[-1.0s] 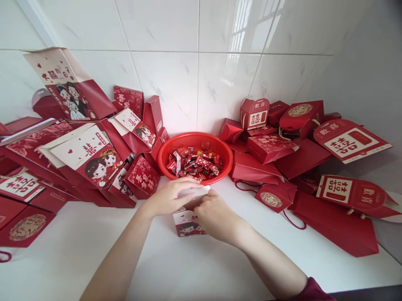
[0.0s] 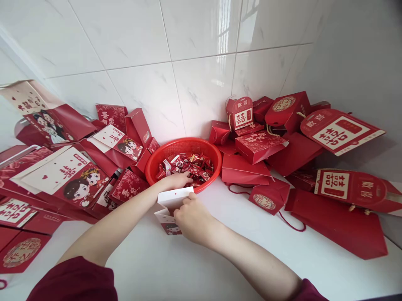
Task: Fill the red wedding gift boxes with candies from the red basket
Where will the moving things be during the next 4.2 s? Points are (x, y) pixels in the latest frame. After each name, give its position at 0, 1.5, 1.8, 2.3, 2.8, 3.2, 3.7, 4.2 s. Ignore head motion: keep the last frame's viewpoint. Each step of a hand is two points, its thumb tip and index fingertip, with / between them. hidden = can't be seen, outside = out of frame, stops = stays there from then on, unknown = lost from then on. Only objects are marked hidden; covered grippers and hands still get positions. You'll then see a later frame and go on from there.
cream and red gift box with cartoon couple faces: (173, 214) (171, 214) (171, 213) (170, 216) (170, 221) (170, 219) (169, 222) (163, 222)
red and yellow wrapped candy: hidden (175, 164) (173, 160) (165, 191) hidden hidden hidden hidden
right hand: (183, 223)/(183, 221) (179, 219)/(181, 221) (179, 219)/(182, 221) (177, 217)/(179, 218) (177, 216)/(175, 213) (178, 224)/(179, 223) (182, 233)/(178, 227) (178, 233)/(179, 239)

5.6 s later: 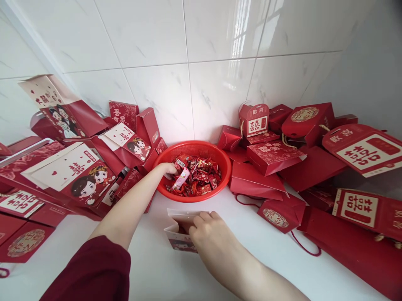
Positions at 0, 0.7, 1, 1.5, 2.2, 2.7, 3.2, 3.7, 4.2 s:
cream and red gift box with cartoon couple faces: (183, 232) (179, 236) (179, 238) (177, 238) (179, 225) (180, 219) (190, 218) (189, 227) (185, 220)
small red wrapped candy: hidden hidden hidden (166, 190) (180, 199) (190, 206) (186, 200) (189, 214) hidden
right hand: (196, 237)/(195, 241) (192, 241)/(191, 241) (192, 241)/(191, 242) (190, 237)/(187, 241) (192, 241)/(189, 243) (192, 211)/(187, 206) (203, 202)/(193, 198) (207, 216)/(192, 211) (205, 219)/(199, 225)

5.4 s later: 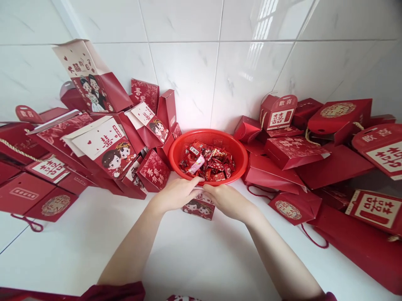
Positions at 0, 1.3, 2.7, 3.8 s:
cream and red gift box with cartoon couple faces: (200, 204) hidden (66, 195) (59, 196)
right hand: (206, 192)/(210, 199) (172, 241)/(164, 231) (172, 240)/(164, 230) (164, 225)/(159, 210)

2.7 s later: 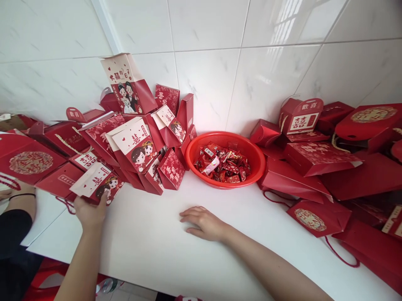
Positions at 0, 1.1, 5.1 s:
left hand: (109, 193)/(86, 193) (164, 187)/(137, 183) (111, 98)/(95, 82)
right hand: (188, 233)/(181, 223) (181, 219)/(176, 204) (184, 229)/(181, 214)

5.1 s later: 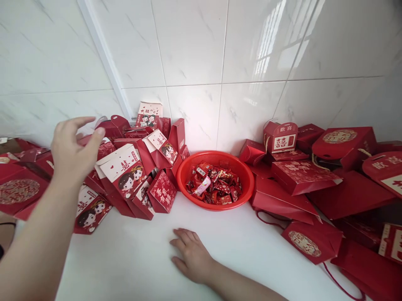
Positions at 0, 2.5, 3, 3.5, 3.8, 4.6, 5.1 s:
cream and red gift box with cartoon couple faces: (90, 210) (120, 113) (119, 114) (131, 109) (136, 107) (146, 113) (146, 113)
left hand: (105, 133)/(94, 120) (125, 123)/(106, 124) (122, 120)/(92, 119) unknown

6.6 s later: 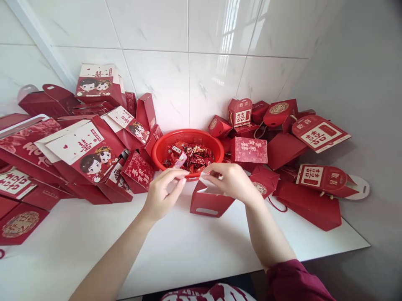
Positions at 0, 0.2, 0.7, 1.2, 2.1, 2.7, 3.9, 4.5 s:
plain red gift box with handle slot: (211, 199) (201, 205) (199, 204) (195, 202) (187, 203) (180, 197) (185, 196) (185, 196)
long pink and white candy packet: (180, 161) (180, 161) (180, 161) (180, 161) (180, 161) hidden (169, 159) (181, 160)
left hand: (183, 182)/(189, 174) (198, 184)/(198, 163) (194, 190)/(196, 187) (194, 195)/(192, 197) (181, 189)/(182, 197) (176, 188)/(181, 190) (178, 162)/(180, 163) (176, 168)/(177, 174)
right hand: (206, 176)/(204, 176) (195, 182)/(192, 184) (194, 180)/(194, 183) (193, 185)/(192, 181) (194, 181)/(198, 182) (180, 166)/(184, 166) (183, 165)/(185, 165) (201, 151)/(202, 161)

